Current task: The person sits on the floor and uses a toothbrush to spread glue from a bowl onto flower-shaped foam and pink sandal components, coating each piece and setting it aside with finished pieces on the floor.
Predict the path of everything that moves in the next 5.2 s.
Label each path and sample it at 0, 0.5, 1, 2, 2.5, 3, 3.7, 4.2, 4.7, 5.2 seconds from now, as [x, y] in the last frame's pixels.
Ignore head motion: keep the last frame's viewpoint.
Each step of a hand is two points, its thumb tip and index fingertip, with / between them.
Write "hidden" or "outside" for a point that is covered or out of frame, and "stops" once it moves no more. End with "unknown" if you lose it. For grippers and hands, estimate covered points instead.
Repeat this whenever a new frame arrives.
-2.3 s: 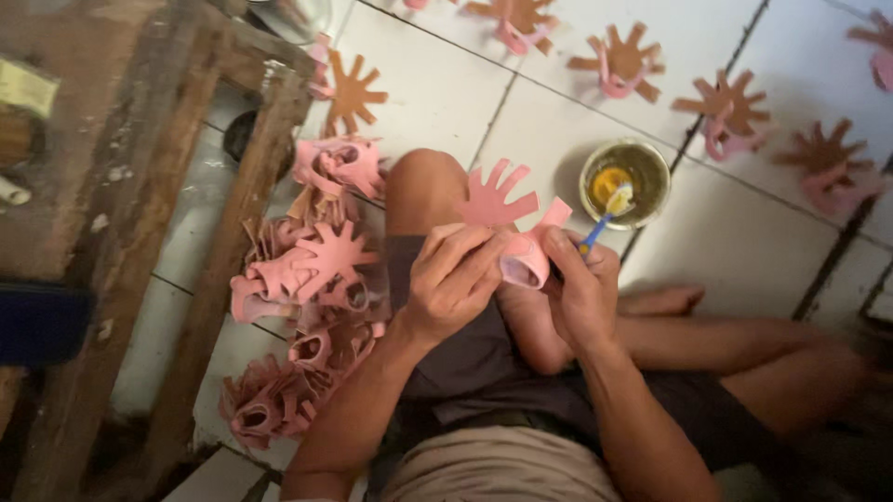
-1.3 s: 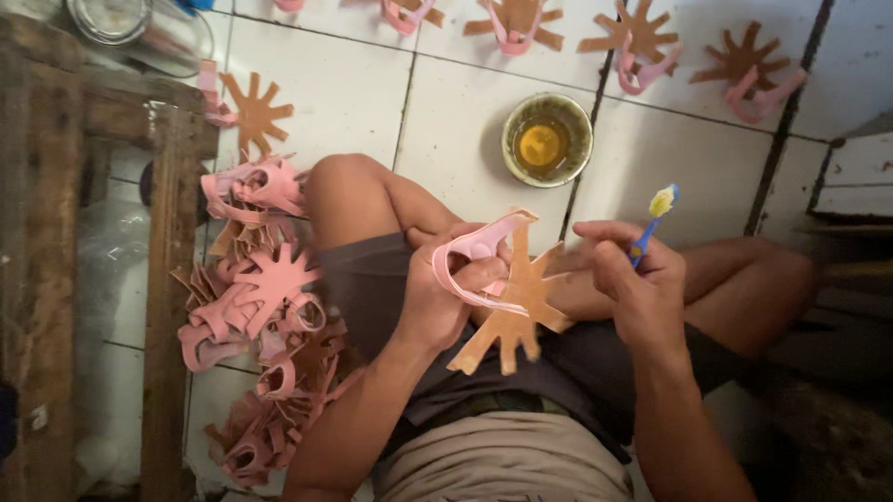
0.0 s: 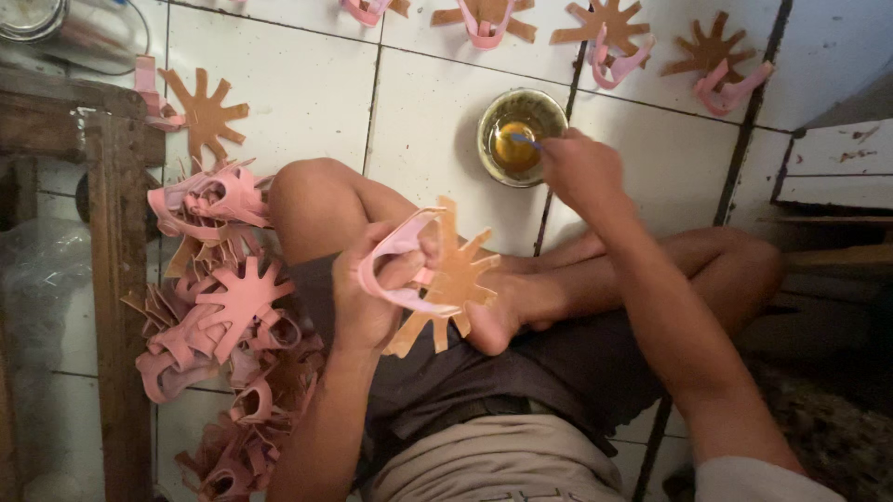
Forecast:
blue toothbrush: [537, 145] [696, 189] [574, 222] [603, 249] [562, 255] [614, 242] [608, 258] [577, 245] [634, 224] [612, 246]
pink and tan flower-shaped sandal piece: [435, 276] [464, 294] [489, 327] [501, 312] [503, 329] [492, 319] [495, 311] [506, 313] [536, 305] [524, 328]
left hand: [416, 256]/[412, 233] [457, 252]/[478, 213] [494, 260]/[516, 233] [494, 317]/[514, 265] [492, 310]/[517, 275] [496, 312]/[523, 276] [490, 287]/[510, 265] [496, 291]/[516, 263] [499, 311]/[513, 267] [518, 311]/[532, 293]
right hand: [544, 151]/[545, 152] [710, 214]/[711, 202] [590, 247]/[590, 218] [627, 270]/[627, 244] [597, 271]/[591, 243] [636, 262]/[631, 241] [631, 270]/[630, 242] [609, 264]/[607, 237] [590, 250]/[586, 251] [579, 282]/[572, 275]

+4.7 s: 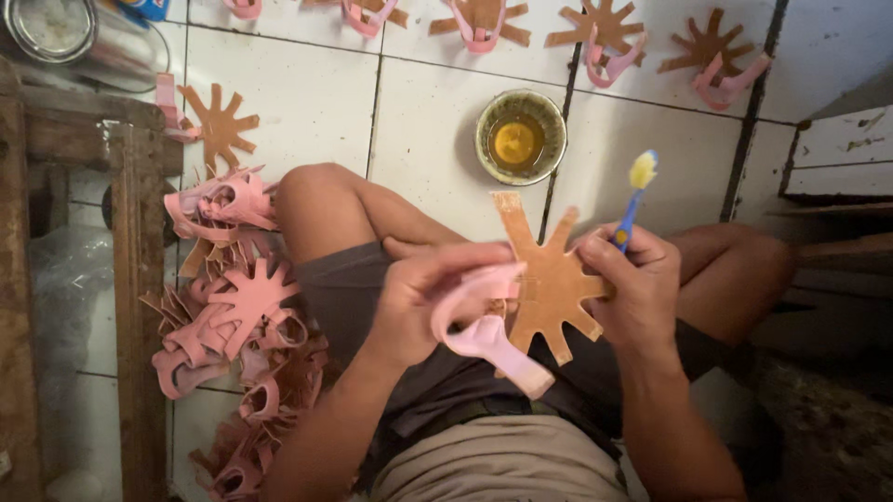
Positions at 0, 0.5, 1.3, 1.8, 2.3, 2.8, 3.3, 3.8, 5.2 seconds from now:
blue toothbrush: [629, 216] [606, 239] [579, 261] [614, 248] [580, 263] [607, 228] [639, 219] [577, 236] [568, 249]
pink and tan flower-shaped sandal piece: [530, 297] [520, 321] [508, 326] [498, 300] [493, 312] [493, 310] [481, 292] [478, 295] [480, 274]
left hand: [489, 299]/[503, 257] [512, 302]/[526, 285] [502, 300]/[518, 257] [501, 300]/[516, 259] [502, 304]/[519, 255] [498, 304]/[513, 258] [483, 299]/[499, 259] [484, 293]/[505, 259] [477, 260]/[491, 223]
right hand: [587, 244]/[583, 246] [575, 275]/[568, 268] [612, 270]/[604, 243] [637, 265]/[630, 244] [612, 269]/[604, 249] [628, 249]/[620, 229] [660, 243]/[648, 225] [603, 260]/[594, 237] [597, 261]/[592, 242]

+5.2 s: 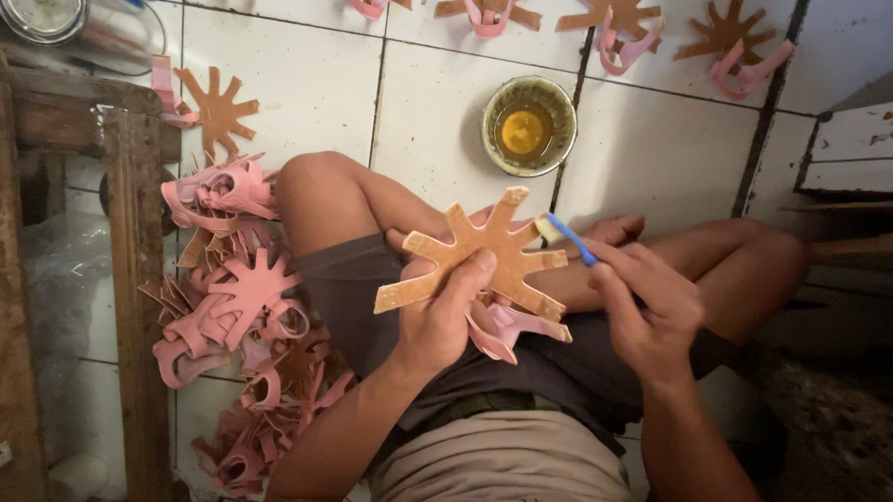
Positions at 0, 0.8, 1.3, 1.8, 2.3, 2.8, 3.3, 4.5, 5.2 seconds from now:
blue toothbrush: [576, 244] [541, 139] [666, 209] [599, 223] [606, 235] [586, 230] [657, 199] [630, 224] [757, 181]
pink and tan flower-shaped sandal piece: [486, 269] [448, 243] [472, 223] [475, 236] [459, 220] [461, 218] [467, 231] [456, 191] outside
left hand: [483, 255]/[498, 216] [453, 250]/[458, 238] [486, 226]/[496, 224] [497, 245]/[510, 244] [475, 219]/[499, 222] [481, 218]/[506, 226] [488, 246]/[496, 227] [508, 215]/[492, 212] outside/[543, 10]
right hand: [606, 258]/[601, 238] [548, 144]/[552, 144] [689, 229]/[691, 214] [611, 235]/[615, 209] [626, 258]/[622, 233] [604, 254]/[600, 232] [664, 220]/[657, 200] [647, 243]/[644, 219] [754, 210]/[730, 217]

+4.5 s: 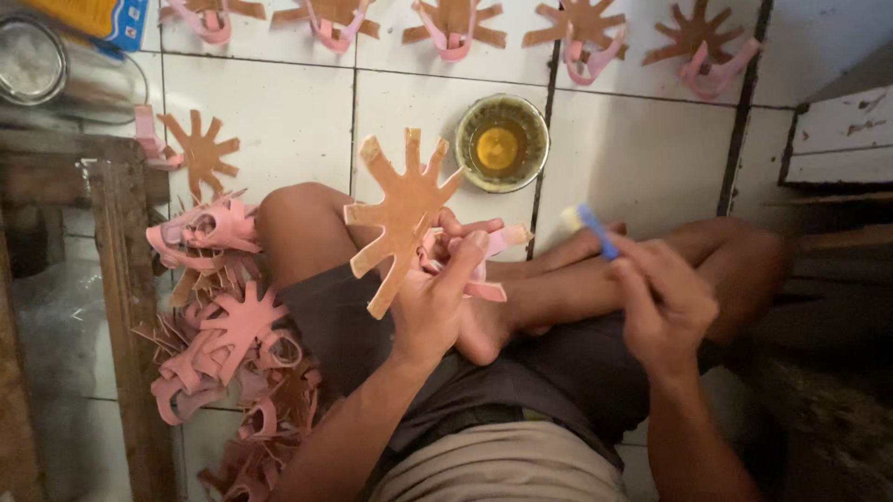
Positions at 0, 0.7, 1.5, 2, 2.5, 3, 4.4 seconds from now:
blue toothbrush: [601, 237] [736, 179] [703, 156] [663, 161] [601, 150] [621, 137] [615, 137]
pink and tan flower-shaped sandal piece: [421, 220] [529, 15] outside outside stops
left hand: [477, 238]/[463, 236] [463, 17]/[502, 31] outside outside [355, 171]/[353, 153] [202, 215]/[199, 223] [230, 266]/[235, 259]
right hand: [620, 255]/[615, 232] [734, 210]/[713, 217] [712, 174]/[701, 171] [674, 188]/[668, 181] [614, 168]/[607, 160] [632, 157]/[624, 162] [627, 156]/[619, 160]

